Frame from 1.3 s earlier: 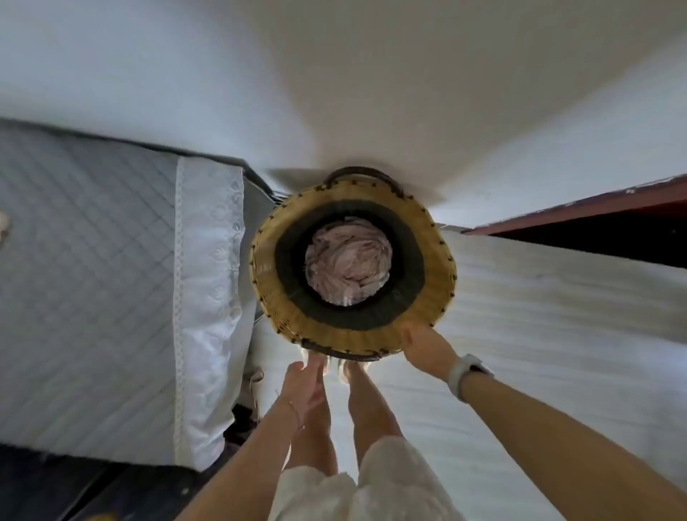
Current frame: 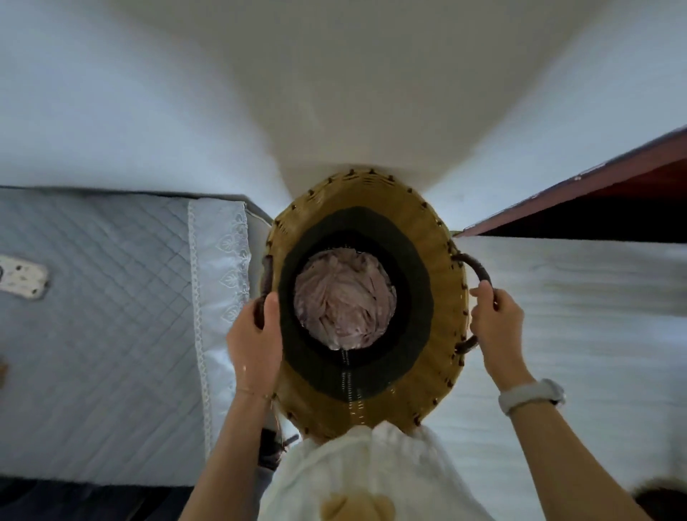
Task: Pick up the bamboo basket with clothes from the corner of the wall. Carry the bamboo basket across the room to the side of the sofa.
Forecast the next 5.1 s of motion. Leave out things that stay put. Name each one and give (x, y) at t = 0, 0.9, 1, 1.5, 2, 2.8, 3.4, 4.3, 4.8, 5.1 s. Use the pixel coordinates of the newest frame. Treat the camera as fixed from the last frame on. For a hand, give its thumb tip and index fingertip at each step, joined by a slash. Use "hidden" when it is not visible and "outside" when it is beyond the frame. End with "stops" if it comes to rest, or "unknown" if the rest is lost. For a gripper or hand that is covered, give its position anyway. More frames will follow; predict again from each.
woven bamboo basket with pink clothes: (363, 304) outside outside outside outside outside outside hidden hidden hidden
left hand: (270, 289)/(278, 313) outside outside outside outside outside outside unknown
right hand: (481, 283)/(467, 297) outside outside outside outside outside outside unknown

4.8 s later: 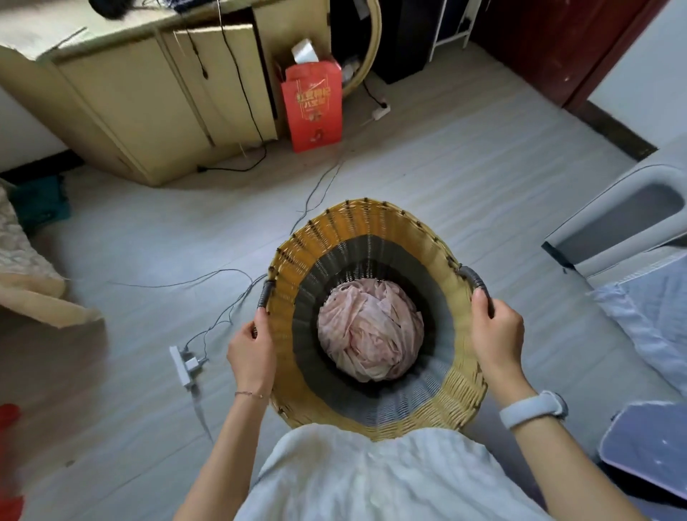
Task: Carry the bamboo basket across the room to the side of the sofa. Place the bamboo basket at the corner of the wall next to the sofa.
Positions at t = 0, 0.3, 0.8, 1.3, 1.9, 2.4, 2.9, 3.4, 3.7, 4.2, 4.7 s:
woven bamboo basket with pink clothes: (374, 322) (391, 205) (492, 88) (574, 44) outside outside outside (676, 30) (663, 53) (673, 57) (653, 83)
left hand: (259, 301)/(269, 333) (298, 196)/(306, 221) (417, 74)/(426, 84) (508, 24)/(513, 33) outside outside outside (649, 13)/(645, 22) (637, 39)/(634, 46) (637, 48)/(621, 46) (640, 58)/(637, 61)
right hand: (479, 283)/(477, 318) (492, 203)/(486, 227) (567, 94)/(566, 104) (646, 51)/(634, 63) outside outside outside outside outside outside (685, 108)/(683, 113)

